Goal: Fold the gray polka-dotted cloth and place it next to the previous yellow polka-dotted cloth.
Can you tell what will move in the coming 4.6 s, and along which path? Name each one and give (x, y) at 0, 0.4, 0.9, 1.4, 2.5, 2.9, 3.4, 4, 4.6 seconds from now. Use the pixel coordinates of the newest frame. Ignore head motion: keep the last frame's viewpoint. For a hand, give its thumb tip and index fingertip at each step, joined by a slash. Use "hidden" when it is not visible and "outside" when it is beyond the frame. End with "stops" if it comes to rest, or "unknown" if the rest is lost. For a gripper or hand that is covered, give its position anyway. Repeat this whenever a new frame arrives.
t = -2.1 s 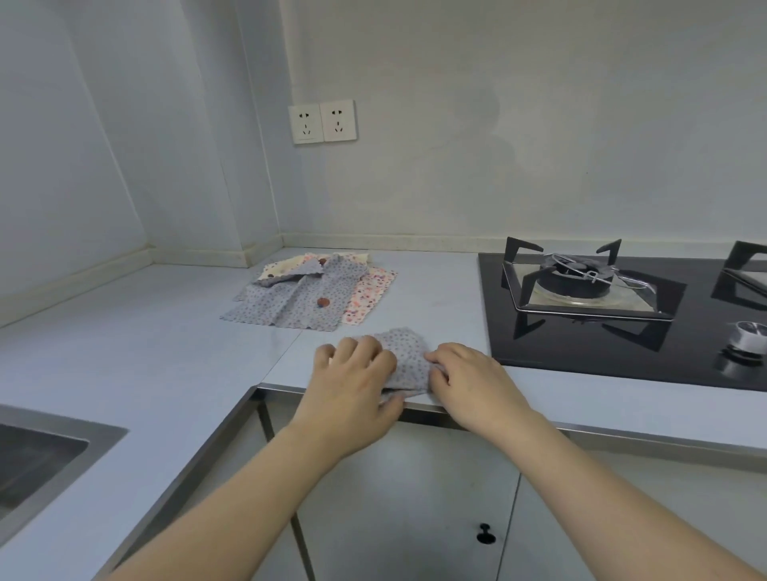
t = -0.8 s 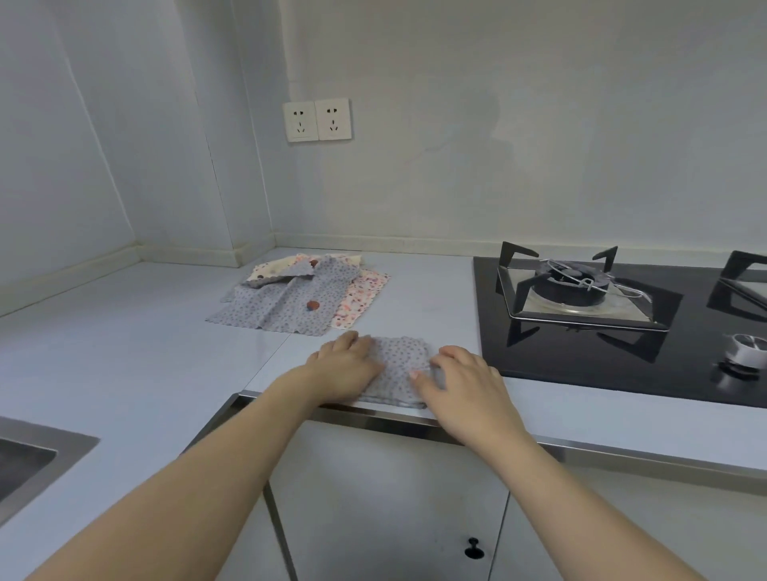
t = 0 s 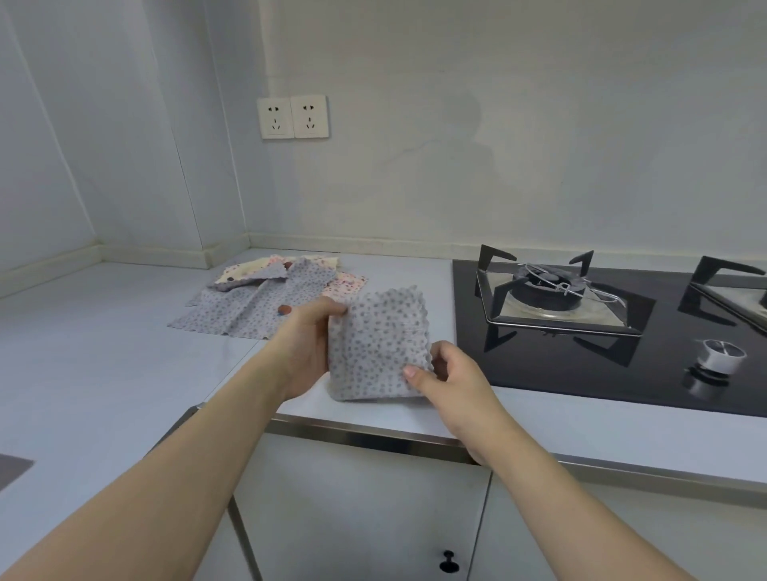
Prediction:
gray polka-dotted cloth: (380, 345) (410, 327) (466, 154) outside outside outside outside outside outside
left hand: (352, 310)/(367, 313) (383, 304)/(382, 298) (448, 183)/(440, 209) outside outside outside outside outside outside
right hand: (401, 366)/(410, 367) (437, 331)/(431, 327) (487, 198)/(481, 193) outside outside outside outside outside outside

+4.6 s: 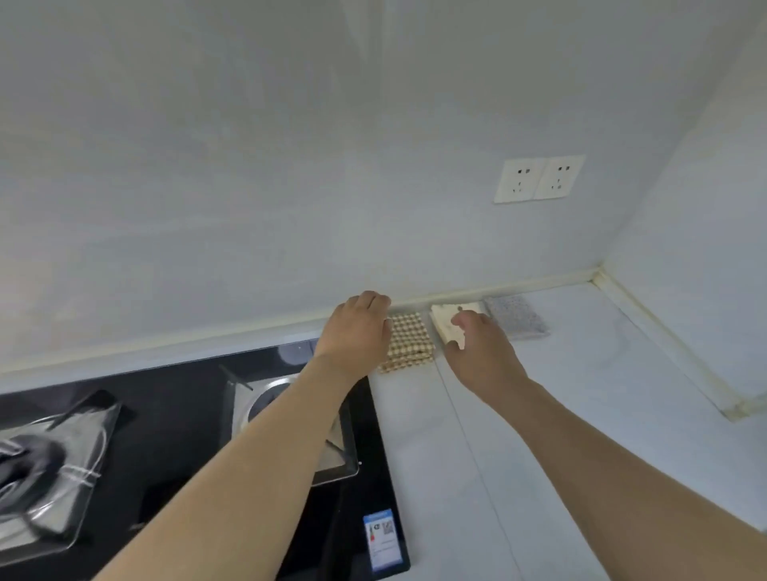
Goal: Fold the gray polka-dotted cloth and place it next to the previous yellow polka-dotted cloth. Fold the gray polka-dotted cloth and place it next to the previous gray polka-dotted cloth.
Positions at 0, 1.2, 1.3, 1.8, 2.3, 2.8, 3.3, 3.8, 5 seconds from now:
left hand: (386, 318)/(387, 300) outside outside outside outside unknown
right hand: (451, 340)/(454, 318) outside outside outside outside unknown

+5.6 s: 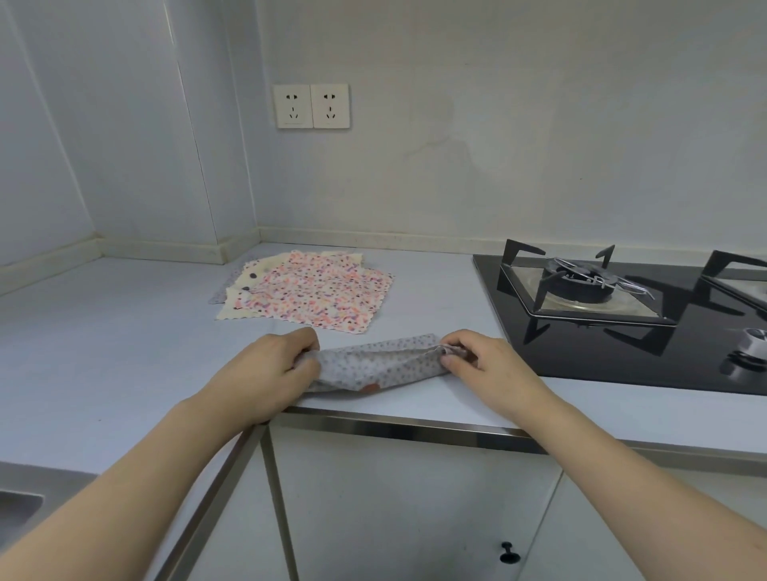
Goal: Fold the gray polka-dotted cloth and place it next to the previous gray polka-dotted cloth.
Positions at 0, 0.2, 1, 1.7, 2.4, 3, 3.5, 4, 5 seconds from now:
gray polka-dotted cloth with strawberries: (374, 364) (376, 365) (382, 351) (403, 374) (398, 371) (381, 365) (374, 367) (379, 363) (387, 358)
left hand: (316, 356)/(307, 368) (339, 386)/(314, 374) (331, 297)/(327, 310) (359, 338)/(324, 347) (319, 355)/(320, 348) (355, 366)/(348, 347) (306, 350)/(307, 347) (302, 333)/(303, 337) (323, 400)/(338, 351)
right hand: (443, 356)/(437, 351) (445, 362)/(440, 354) (476, 284)/(465, 306) (509, 290)/(492, 316) (443, 278)/(453, 301) (399, 345)/(407, 319) (381, 345)/(393, 318) (390, 334)/(398, 317) (387, 396)/(365, 379)

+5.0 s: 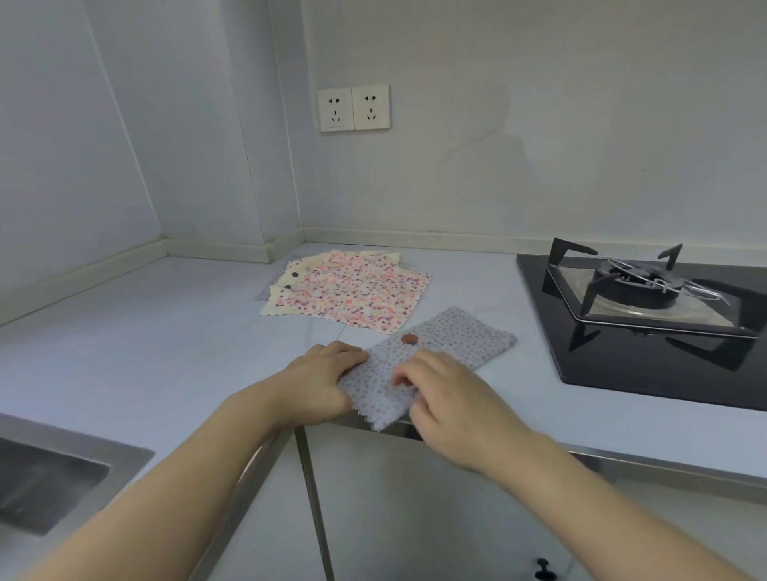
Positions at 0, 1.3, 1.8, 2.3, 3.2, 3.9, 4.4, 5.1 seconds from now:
gray polka-dotted cloth with strawberries: (417, 359) (447, 363) (453, 358) (468, 370) (604, 324) outside outside outside
left hand: (353, 398)/(370, 351) (420, 323)/(403, 320) (475, 394)/(450, 402) (449, 317)/(439, 340) (550, 258)/(533, 290) outside outside outside
right hand: (414, 398)/(394, 380) (481, 340)/(474, 343) (491, 341)/(498, 341) (505, 325)/(499, 316) (632, 256)/(617, 295) outside outside outside

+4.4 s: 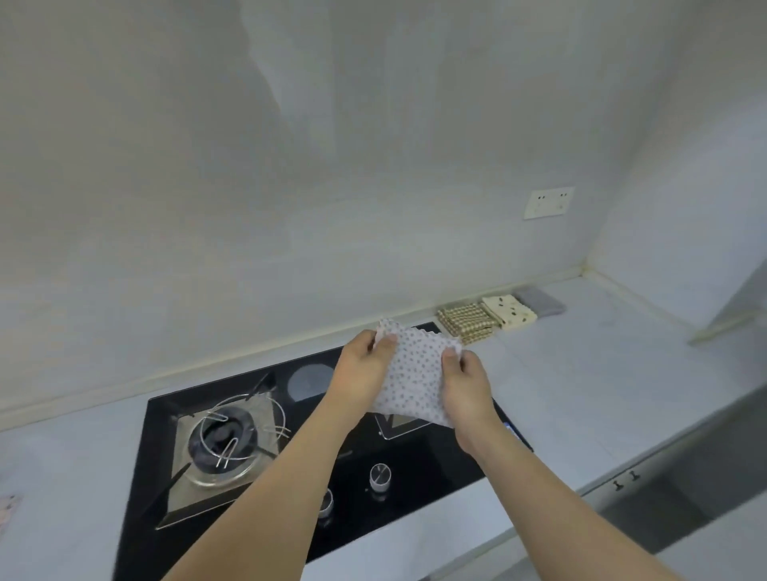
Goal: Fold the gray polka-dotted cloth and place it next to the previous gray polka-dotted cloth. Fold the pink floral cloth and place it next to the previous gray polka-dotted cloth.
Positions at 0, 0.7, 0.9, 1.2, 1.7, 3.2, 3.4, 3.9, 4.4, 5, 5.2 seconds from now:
gray polka-dotted cloth with strawberries: (413, 373) (571, 284) (581, 272) (572, 272) (551, 295) (537, 291) (537, 291) hidden hidden hidden hidden
pink floral cloth: (7, 510) (7, 510) (7, 510) (7, 510) (7, 510) (7, 510) (7, 510) (7, 510) (7, 510) outside outside
left hand: (394, 333)/(394, 353) (539, 272)/(543, 278) (552, 257)/(556, 262) (551, 256)/(553, 263) (534, 284)/(534, 287) (378, 294)/(369, 275) (298, 320)/(289, 300) (18, 440)/(21, 415) outside outside outside
right hand: (452, 342)/(443, 349) (595, 284)/(586, 288) (600, 284)/(597, 286) (587, 285)/(585, 287) (566, 305)/(564, 306) (424, 301)/(425, 280) (356, 321)/(357, 297) (117, 421)/(122, 390) outside outside outside

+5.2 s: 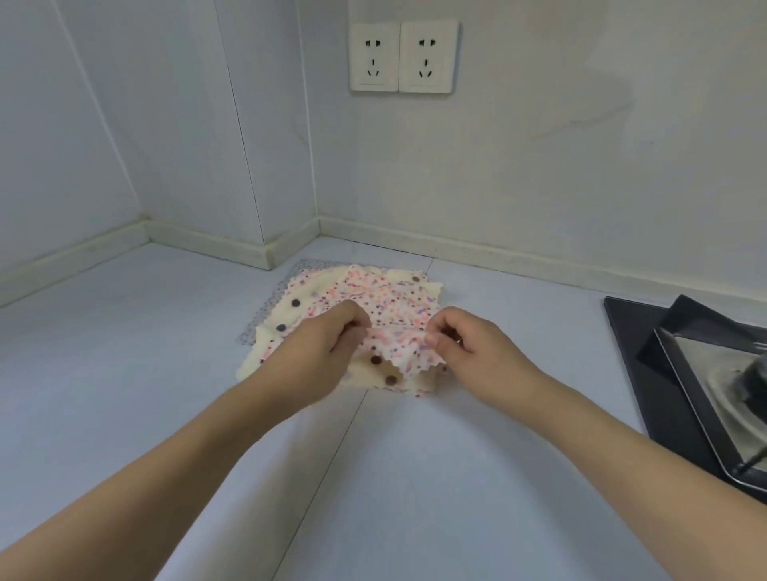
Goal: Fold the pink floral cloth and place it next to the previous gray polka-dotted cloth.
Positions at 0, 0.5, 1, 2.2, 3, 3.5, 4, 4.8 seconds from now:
pink floral cloth: (393, 326) (483, 393) (502, 546) (467, 433) (471, 439) (472, 441) (513, 424) (449, 454)
left hand: (361, 325)/(369, 336) (500, 371)/(469, 373) outside (384, 509)/(387, 515) (359, 507)/(355, 512) (352, 478)/(346, 484) (348, 484)/(352, 509) (411, 545)/(422, 468)
right hand: (428, 330)/(429, 343) (763, 341)/(705, 312) unknown

